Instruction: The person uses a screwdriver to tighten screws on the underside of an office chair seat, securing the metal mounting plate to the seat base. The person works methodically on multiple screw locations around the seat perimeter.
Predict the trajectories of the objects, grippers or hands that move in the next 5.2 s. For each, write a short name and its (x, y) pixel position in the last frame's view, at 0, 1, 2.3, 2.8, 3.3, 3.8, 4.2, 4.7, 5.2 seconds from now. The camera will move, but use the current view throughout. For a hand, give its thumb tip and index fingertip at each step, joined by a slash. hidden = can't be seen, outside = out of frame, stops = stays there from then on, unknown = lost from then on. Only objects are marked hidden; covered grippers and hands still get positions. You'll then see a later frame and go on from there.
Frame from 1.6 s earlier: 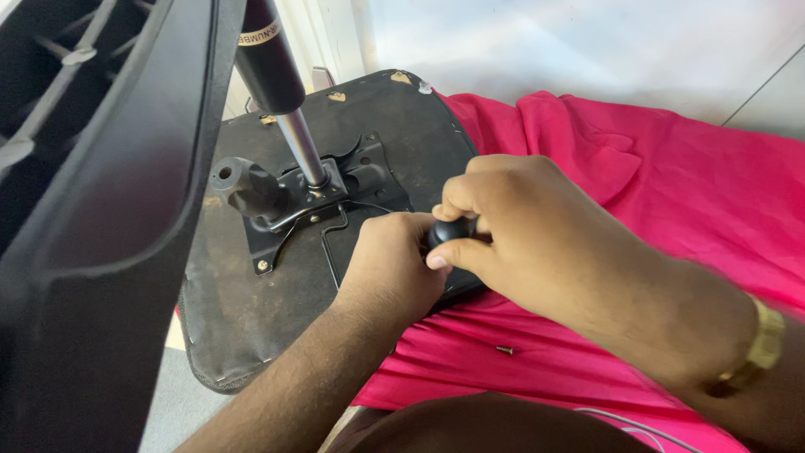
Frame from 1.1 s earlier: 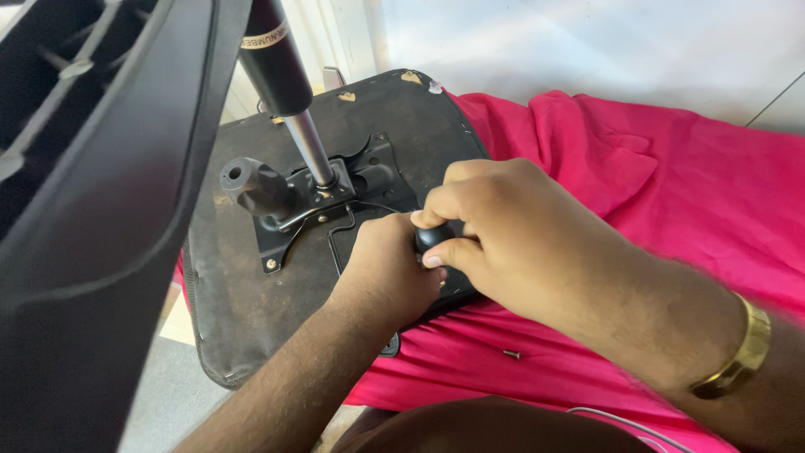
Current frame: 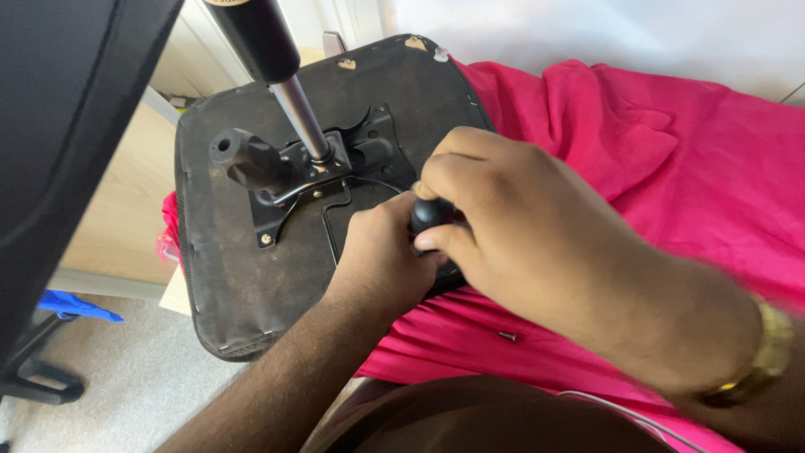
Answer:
black-handled screwdriver: (429, 216) (444, 202) (460, 191) (443, 213) (432, 219) (439, 198) (441, 207) (451, 208) (446, 231)
left hand: (442, 250)/(438, 216) (457, 250)/(452, 196) (453, 239)/(438, 196) (436, 253)/(439, 207) (398, 253)/(395, 218) (455, 235)/(440, 205) (443, 248)/(444, 215) (461, 252)/(442, 230) (450, 253)/(451, 220)
right hand: (419, 241)/(432, 202) (431, 233)/(450, 200) (441, 225)/(466, 184) (445, 235)/(444, 206) (421, 224)/(438, 174) (458, 195)/(442, 165) (435, 218)/(440, 189) (450, 230)/(459, 198) (454, 230)/(427, 211)

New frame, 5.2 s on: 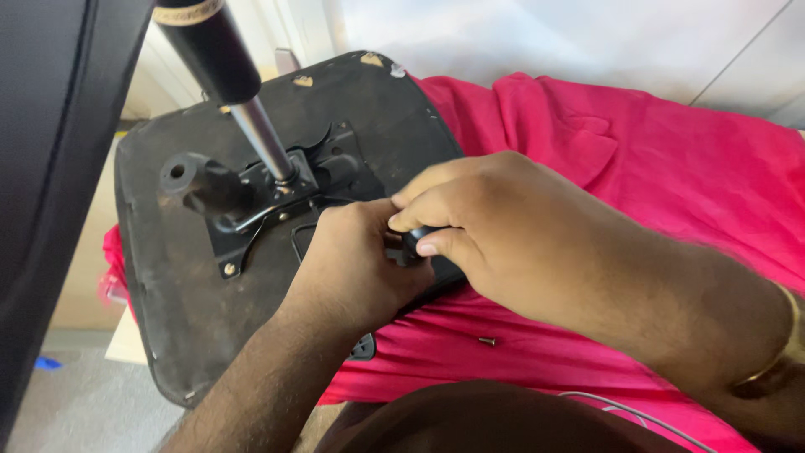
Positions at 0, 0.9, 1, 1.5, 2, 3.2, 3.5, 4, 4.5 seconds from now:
black-handled screwdriver: (415, 244) (430, 239) (432, 238) (427, 241) (428, 239) (436, 230) (432, 240) (446, 235) (435, 231)
left hand: (421, 265)/(419, 232) (449, 282)/(438, 221) (448, 267)/(435, 220) (425, 269)/(425, 226) (445, 263)/(433, 227) (447, 258)/(425, 248) (442, 264)/(439, 233) (456, 271)/(446, 228) (436, 269)/(428, 235)
right hand: (423, 244)/(395, 227) (434, 251)/(435, 222) (435, 253)/(435, 220) (450, 252)/(430, 228) (429, 256)/(429, 225) (417, 251)/(445, 225) (431, 243)/(411, 215) (449, 252)/(457, 226) (427, 248)/(447, 221)

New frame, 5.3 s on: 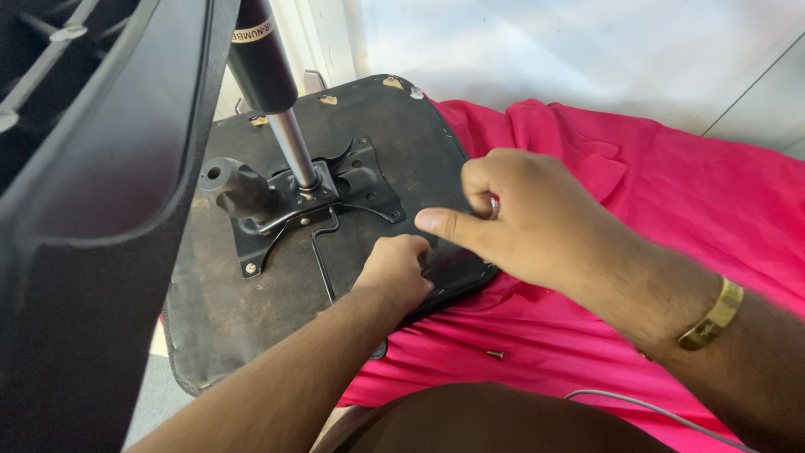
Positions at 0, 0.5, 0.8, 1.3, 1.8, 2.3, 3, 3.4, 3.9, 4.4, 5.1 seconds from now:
black-handled screwdriver: (443, 248) (450, 246) (450, 233) (438, 243) (439, 240) (454, 231) (450, 242) (445, 243) (441, 240) (442, 236) (422, 243)
left hand: (426, 283)/(428, 261) (417, 271)/(434, 268) (431, 286)/(430, 269) (426, 285)/(421, 268) (429, 278)/(427, 266) (464, 263)/(444, 231) (456, 265)/(434, 213) (459, 257)/(425, 197) (450, 261)/(431, 202) (451, 262)/(427, 217) (421, 267)/(409, 224)
right hand: (431, 225)/(505, 220) (476, 261)/(452, 239) (447, 259)/(489, 236) (462, 259)/(474, 239) (450, 249)/(430, 230) (441, 251)/(456, 217) (440, 221)/(438, 186) (431, 223)/(470, 231) (432, 215)/(458, 228) (421, 241)/(410, 227) (429, 244)/(425, 222)

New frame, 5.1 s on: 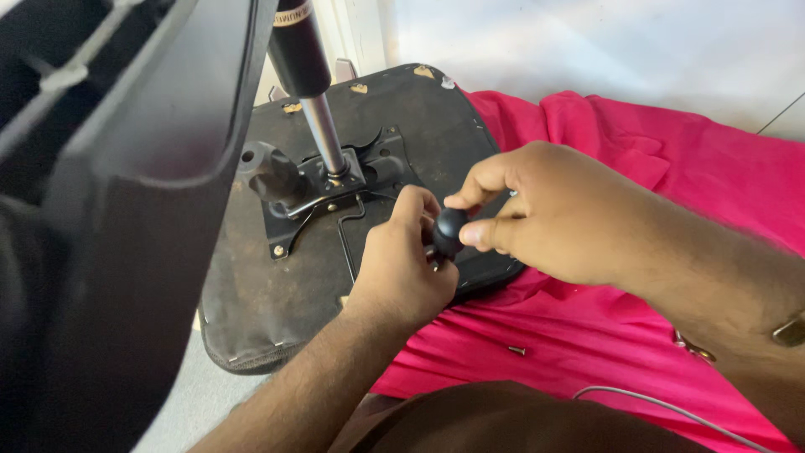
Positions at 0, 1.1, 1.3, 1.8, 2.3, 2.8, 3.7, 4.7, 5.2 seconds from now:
black-handled screwdriver: (448, 234) (454, 221) (458, 216) (456, 229) (462, 232) (467, 228) (474, 233) (471, 224) (475, 223)
left hand: (445, 259)/(434, 215) (469, 264)/(448, 200) (456, 251)/(442, 209) (461, 248)/(444, 201) (475, 255)/(451, 198) (467, 260)/(456, 205) (473, 255)/(450, 209) (464, 249)/(457, 203) (466, 253)/(453, 190)
right hand: (456, 235)/(452, 212) (442, 222)/(459, 197) (487, 234)/(496, 213) (463, 229)/(481, 209) (459, 230)/(475, 201) (455, 227)/(477, 190) (472, 226)/(499, 200) (470, 236)/(473, 212) (454, 229)/(496, 220)

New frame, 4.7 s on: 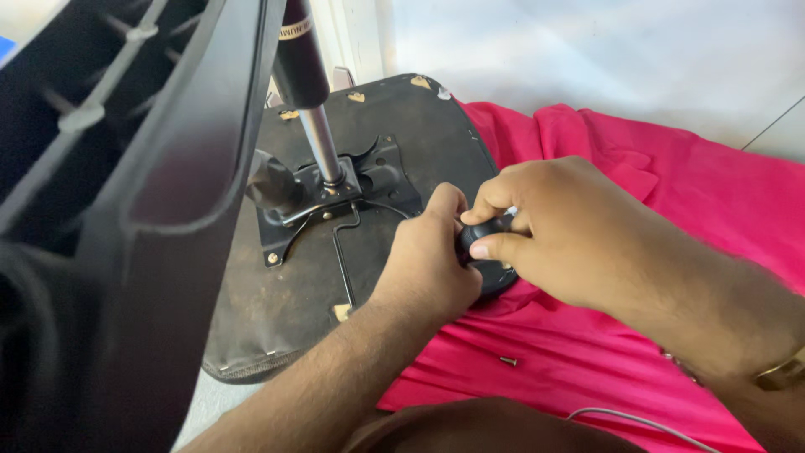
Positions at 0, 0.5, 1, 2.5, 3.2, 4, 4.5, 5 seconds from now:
black-handled screwdriver: (475, 238) (480, 237) (479, 233) (449, 263) (444, 271) (456, 251) (469, 263) (473, 274)
left hand: (467, 263)/(461, 217) (469, 267)/(457, 204) (469, 262)/(449, 204) (461, 302)/(435, 273) (433, 291)/(435, 277) (431, 293)/(434, 273) (428, 297)/(425, 252) (429, 301)/(430, 259)
right hand: (475, 250)/(477, 227) (460, 242)/(501, 235) (481, 234)/(460, 209) (440, 242)/(488, 224) (452, 282)/(491, 248) (450, 228)/(476, 226) (493, 269)/(517, 238) (493, 287)/(515, 266)

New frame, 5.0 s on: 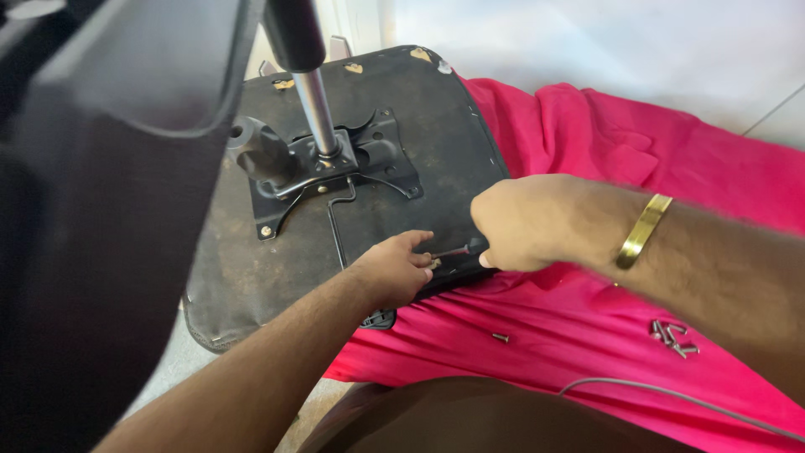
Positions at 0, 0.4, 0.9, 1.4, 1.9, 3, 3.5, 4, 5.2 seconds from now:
black-handled screwdriver: (470, 248) (478, 247) (472, 253) (473, 263) (607, 309) (647, 344) (647, 314) (629, 270) (535, 211)
left hand: (426, 276)/(428, 235) (436, 285)/(436, 251) (436, 283)/(438, 252) (428, 263)/(419, 244) (393, 296)/(402, 277) (411, 299)/(403, 286) (481, 286)/(465, 231) (477, 315)/(458, 232) (463, 274)/(483, 230)
right hand: (490, 261)/(512, 241) (496, 257)/(539, 261) (487, 269)/(518, 261) (504, 295)/(531, 296) (603, 325)/(616, 323) (651, 357)/(638, 324) (658, 325)/(651, 306) (630, 280)/(635, 272) (510, 234)/(501, 233)

